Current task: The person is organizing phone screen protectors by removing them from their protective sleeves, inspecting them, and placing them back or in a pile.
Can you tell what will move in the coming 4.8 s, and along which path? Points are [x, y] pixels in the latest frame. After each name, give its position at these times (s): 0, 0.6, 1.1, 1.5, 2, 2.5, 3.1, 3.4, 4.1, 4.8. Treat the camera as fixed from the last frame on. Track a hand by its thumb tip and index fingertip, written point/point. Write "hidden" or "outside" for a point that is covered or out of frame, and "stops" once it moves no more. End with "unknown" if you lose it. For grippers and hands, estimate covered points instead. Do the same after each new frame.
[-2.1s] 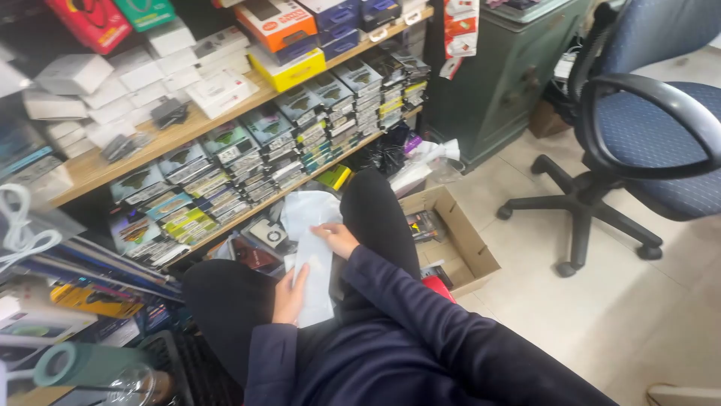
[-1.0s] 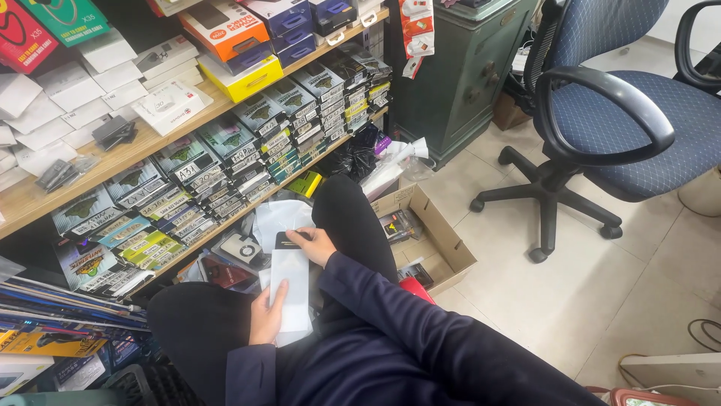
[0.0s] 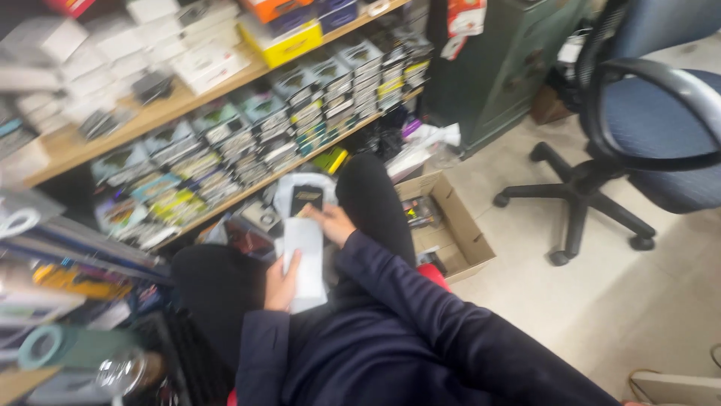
black screen protector with gold logo: [306, 204] [303, 218] [288, 221] [300, 222] [300, 222] [290, 218] [276, 220] [297, 219] [294, 218] [305, 221]
white protective sleeve: [304, 257] [285, 238] [270, 242] [282, 220] [281, 217] [272, 235] [262, 247] [277, 233] [274, 237] [285, 219]
stack of white sleeved screen protectors: [302, 288] [303, 276] [298, 274] [303, 275] [303, 276] [301, 273] [293, 272] [302, 273] stops
left hand: [299, 249]/[296, 250] [288, 244]/[296, 248] [278, 248]/[282, 249] [286, 245]/[295, 245] [286, 244]/[295, 245] [279, 248]/[286, 248] [272, 247]/[278, 246] [283, 246]/[293, 248] [280, 246]/[288, 246] [292, 246]/[300, 249]
right hand: [297, 205]/[304, 214] [296, 209]/[300, 213] [281, 252]/[270, 241] [302, 210]/[301, 187] [295, 216]/[290, 201] [286, 236]/[276, 232] [285, 254]/[277, 257] [303, 209]/[299, 194] [299, 213]/[293, 200] [304, 208]/[300, 189]

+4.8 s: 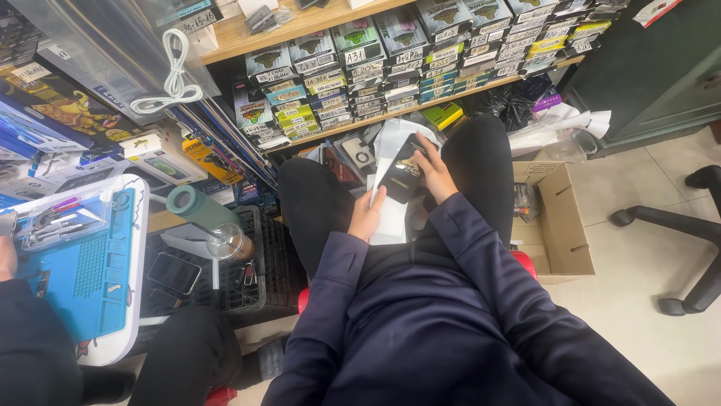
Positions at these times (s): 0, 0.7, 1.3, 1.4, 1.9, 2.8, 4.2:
black screen protector with gold logo: [407, 166] [401, 164] [400, 164] [391, 157] [401, 163] [390, 157] [406, 167]
white protective sleeve: [386, 158] [376, 174] [376, 168] [366, 172] [377, 169] [367, 173] [386, 159]
left hand: [385, 187]/[390, 192] [378, 184]/[385, 196] [377, 186]/[382, 189] [371, 182]/[375, 183] [379, 183]/[386, 190] [373, 183]/[380, 185] [381, 187]/[387, 190]
right hand: [413, 152]/[413, 132] [409, 155]/[412, 135] [406, 158]/[408, 135] [387, 177]/[377, 168] [411, 155]/[417, 132] [380, 182]/[373, 178] [417, 153]/[418, 134]

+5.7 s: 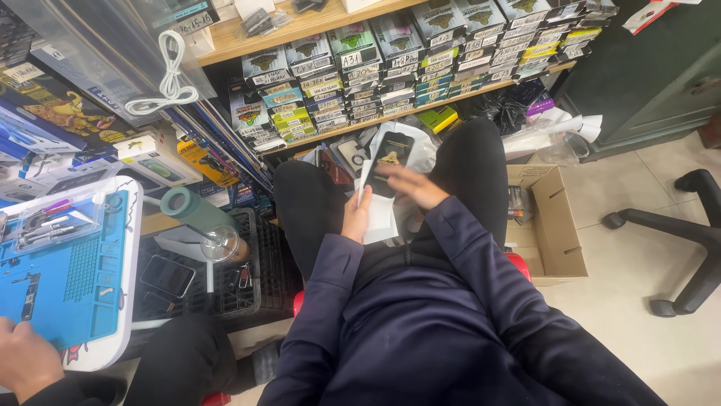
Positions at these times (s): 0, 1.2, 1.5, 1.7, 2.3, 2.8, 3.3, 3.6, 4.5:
black screen protector with gold logo: [390, 161] [404, 165] [394, 163] [401, 172] [400, 170] [394, 165] [384, 159] [397, 168] [396, 164]
white protective sleeve: [366, 175] [381, 156] [367, 179] [382, 161] [381, 158] [371, 172] [359, 176] [378, 158] [377, 158]
right hand: [384, 175]/[377, 166] [400, 159]/[398, 143] [382, 181]/[370, 180] [408, 154]/[406, 139] [405, 156]/[403, 139] [394, 164]/[384, 158] [378, 188]/[371, 184] [408, 154]/[408, 138] [406, 151]/[409, 132]

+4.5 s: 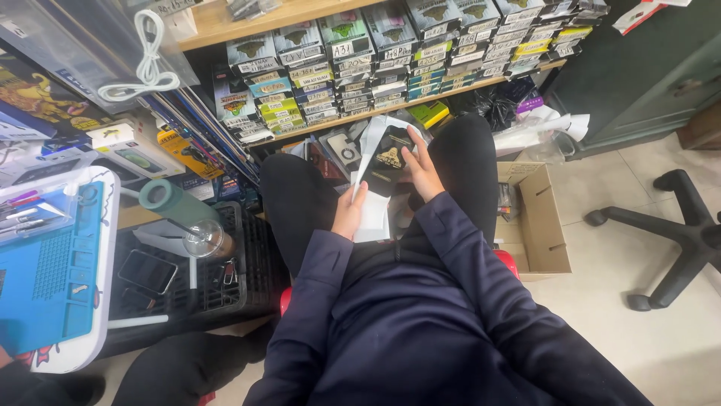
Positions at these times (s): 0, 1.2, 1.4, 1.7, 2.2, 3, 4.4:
black screen protector with gold logo: [389, 159] [383, 157] [396, 167] [382, 157] [386, 158] [383, 159] [373, 154]
white protective sleeve: [370, 152] [360, 164] [377, 152] [359, 168] [361, 168] [359, 167] [349, 172]
right hand: [399, 146]/[403, 127] [378, 172]/[366, 166] [410, 148]/[408, 131] [367, 193]/[356, 181] [374, 181]/[363, 173] [381, 166]/[372, 154] [381, 166]/[371, 167]

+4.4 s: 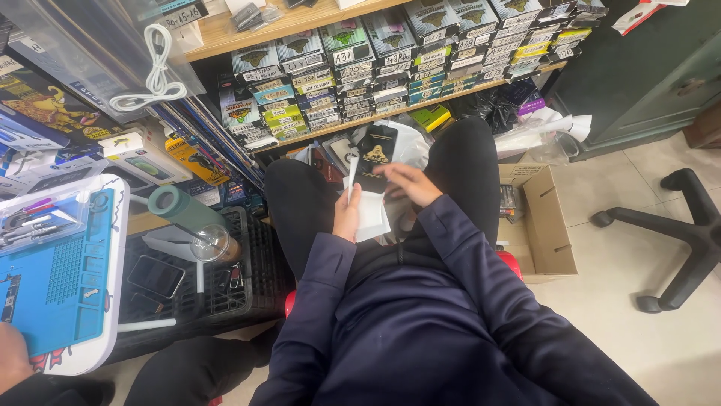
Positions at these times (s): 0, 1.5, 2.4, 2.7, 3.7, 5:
black screen protector with gold logo: [375, 157] [388, 174] [398, 152] [389, 160] hidden hidden
white protective sleeve: [353, 175] [380, 225] [379, 215] [376, 214] [373, 212] hidden
stack of white sleeved screen protectors: [371, 214] [369, 219] [366, 214] [364, 211] [363, 206] [382, 204]
left hand: [364, 183]/[368, 183] [370, 185]/[372, 186] [372, 188]/[371, 191] [375, 187]/[369, 191] [363, 180]/[370, 185] [382, 180]/[398, 187]
right hand: [384, 169]/[374, 170] [389, 171]/[388, 168] [397, 152]/[413, 146] [392, 165]/[393, 155] [379, 178]/[378, 177] [510, 255]/[510, 255]

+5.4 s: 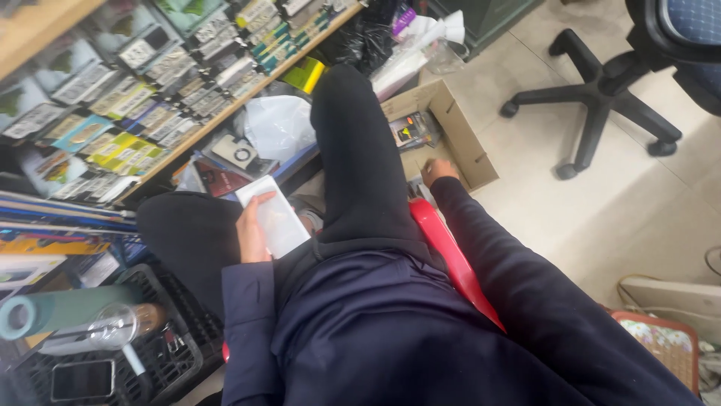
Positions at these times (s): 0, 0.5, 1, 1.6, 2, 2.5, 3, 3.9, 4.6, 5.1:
white protective sleeve: hidden hidden hidden [288, 197] [286, 200] [288, 203] [283, 203] [256, 180] stops
left hand: [266, 196]/[285, 189] [266, 201]/[265, 183] [269, 194]/[248, 175] [281, 194]/[285, 190] [279, 193]/[283, 189] [286, 195]/[288, 193] [274, 191]/[280, 192] [267, 188]/[274, 189] stops
right hand: [425, 171]/[425, 169] [289, 135]/[288, 133] [281, 169]/[276, 160] [288, 143]/[288, 160] [276, 164]/[280, 172] [282, 159]/[287, 161] [284, 143]/[288, 152] [275, 154]/[281, 143] [275, 156]/[264, 132] [262, 181]/[251, 166]

